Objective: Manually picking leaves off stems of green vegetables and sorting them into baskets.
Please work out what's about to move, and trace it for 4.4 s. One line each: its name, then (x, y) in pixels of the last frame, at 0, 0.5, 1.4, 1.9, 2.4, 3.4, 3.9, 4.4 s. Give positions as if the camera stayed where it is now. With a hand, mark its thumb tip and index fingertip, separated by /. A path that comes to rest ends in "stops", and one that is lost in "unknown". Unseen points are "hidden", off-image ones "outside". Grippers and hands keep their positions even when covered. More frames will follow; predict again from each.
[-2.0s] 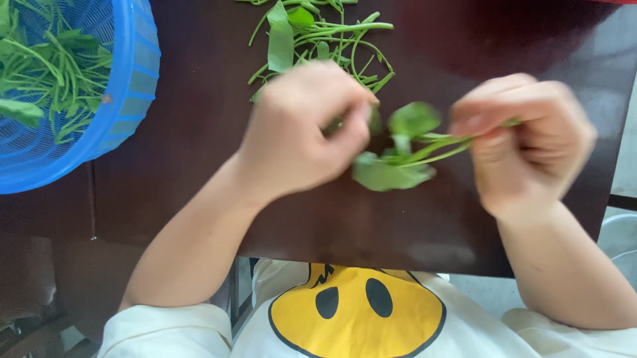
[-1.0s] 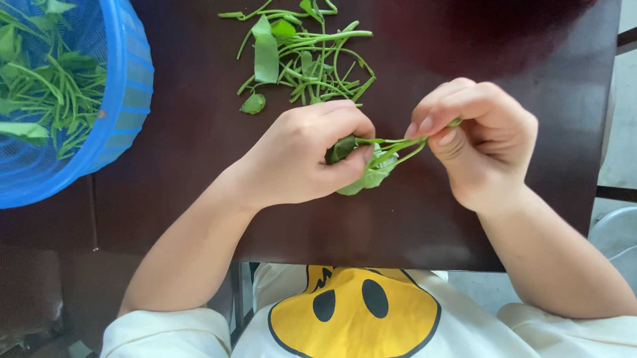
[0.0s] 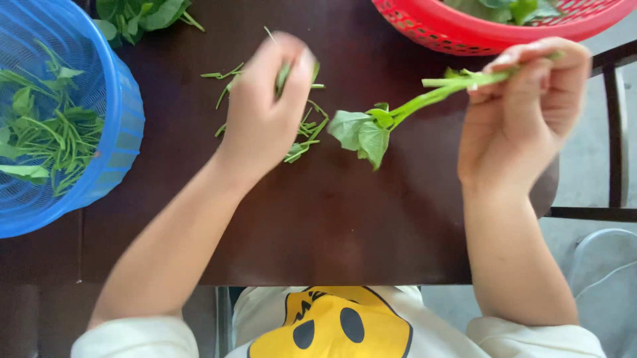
green sprig with thin stems: (413, 105) (420, 70) (420, 130) (418, 116) (434, 103) (452, 147) (449, 146) (481, 178)
right hand: (530, 59)/(520, 63) (521, 31)/(513, 37) (510, 52)/(508, 69) (513, 55)/(508, 69) (571, 68)/(586, 82) (581, 86)/(574, 101) (580, 104)/(582, 129) (604, 139)/(621, 147)

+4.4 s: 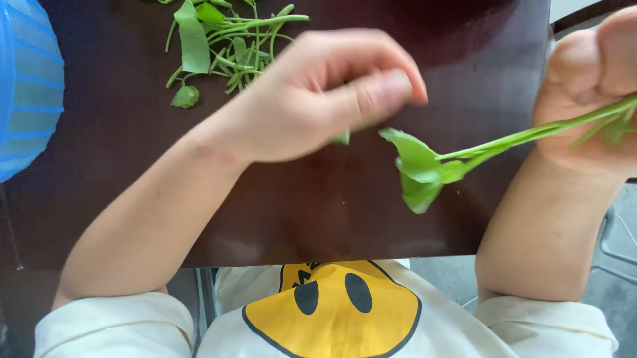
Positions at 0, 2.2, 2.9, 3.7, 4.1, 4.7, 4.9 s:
green sprig with thin stems: (488, 149) (466, 33) (439, 15) (418, 89) (422, 58) (453, 52) (453, 37)
left hand: (389, 80)/(405, 83) (383, 61)/(381, 41) (356, 49)/(355, 51) unknown

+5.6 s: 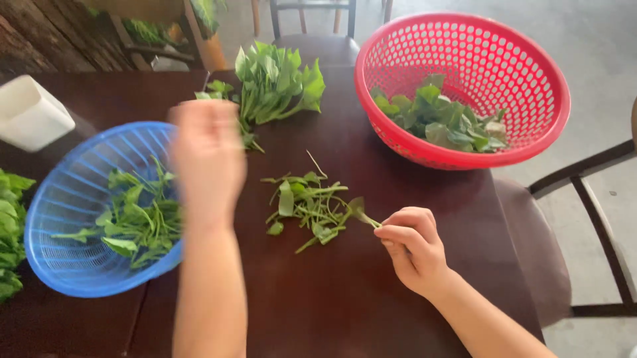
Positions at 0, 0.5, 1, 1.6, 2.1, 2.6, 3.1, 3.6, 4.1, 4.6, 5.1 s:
leafy green sprig with thick stem: hidden hidden (272, 97) (283, 93) (358, 134) (338, 200) (337, 172) (387, 145) (385, 156) (322, 189) (354, 237)
left hand: (228, 105)/(227, 112) (167, 129)/(175, 130) (280, 126)/(275, 113) (254, 90)/(254, 96) (292, 124)/(296, 127) (333, 135)/(334, 140) (317, 111)/(319, 117) (332, 120)/(348, 124) (315, 141)/(340, 143) (262, 190)/(264, 186) (302, 196)/(312, 200)
right hand: (383, 234)/(379, 231) (344, 262)/(333, 229) (343, 274)/(328, 243) (352, 270)/(337, 243) (402, 175)/(400, 158) (347, 201)/(341, 184) (374, 162)/(374, 156) (434, 124)/(425, 120) (428, 118)/(413, 117) (464, 129)/(451, 129) (381, 223)/(368, 218)

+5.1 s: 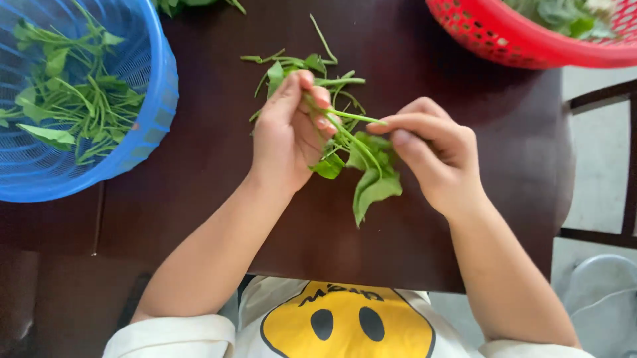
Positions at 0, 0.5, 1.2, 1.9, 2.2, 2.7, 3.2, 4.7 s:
leafy green sprig with thick stem: (358, 149) (358, 182) (365, 96) (377, 121) (383, 122) (372, 136) (370, 166) (345, 134)
left hand: (291, 76)/(306, 85) (310, 99)/(330, 92) (311, 97)/(312, 90) (333, 158)/(333, 138) (303, 139)/(313, 123) (323, 134)/(332, 122) (370, 159)/(378, 149) (359, 128)/(348, 137)
right hand: (399, 136)/(383, 125) (375, 162)/(369, 174) (447, 138)/(442, 135) (412, 144)/(403, 141) (541, 91)/(523, 106) (397, 151)/(404, 133) (387, 177)/(366, 178) (373, 169)/(370, 156)

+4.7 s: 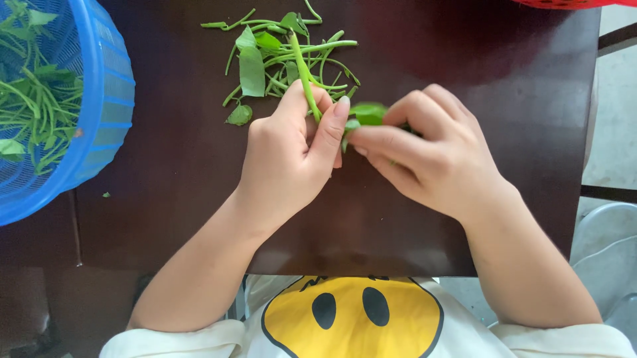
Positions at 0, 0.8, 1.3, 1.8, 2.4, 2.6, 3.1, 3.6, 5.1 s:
leafy green sprig with thick stem: (328, 111) (347, 117) (329, 112) (339, 124) (326, 123) (323, 107) (311, 81) (333, 84) (13, 18)
left hand: (343, 104)/(332, 114) (347, 117)/(330, 119) (300, 103)/(304, 103) (336, 118)/(331, 111) (313, 99)/(311, 99) (293, 85)/(305, 88) (313, 75)/(345, 44) (323, 87)/(326, 77) (370, 137)/(366, 105)
right hand: (364, 149)/(359, 136) (392, 111)/(392, 101) outside (373, 122)/(375, 110) (487, 28)/(477, 39) (636, 1)/(621, 5) (364, 93)/(351, 75) (360, 87)/(366, 84) outside

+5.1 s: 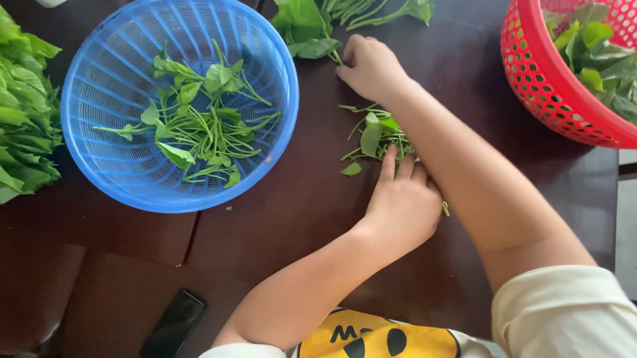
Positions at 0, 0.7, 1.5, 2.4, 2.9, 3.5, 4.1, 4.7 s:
green sprig with broad leaves: (311, 30) (464, 133) (400, 207) (407, 190) (393, 192) (412, 181) (401, 184) (409, 188)
left hand: (427, 203)/(427, 178) (431, 176)/(434, 142) (415, 152)/(415, 153) (400, 148)/(400, 152) (367, 137)/(371, 145) (401, 143)/(395, 145) (356, 137)/(350, 140) (389, 151)/(381, 147)
right hand: (340, 70)/(350, 64) (542, 131)/(539, 139) (418, 179)/(413, 166) (442, 161)/(441, 153) (520, 112)/(515, 113) (422, 183)/(422, 166) (554, 122)/(529, 124) (428, 201)/(424, 190)

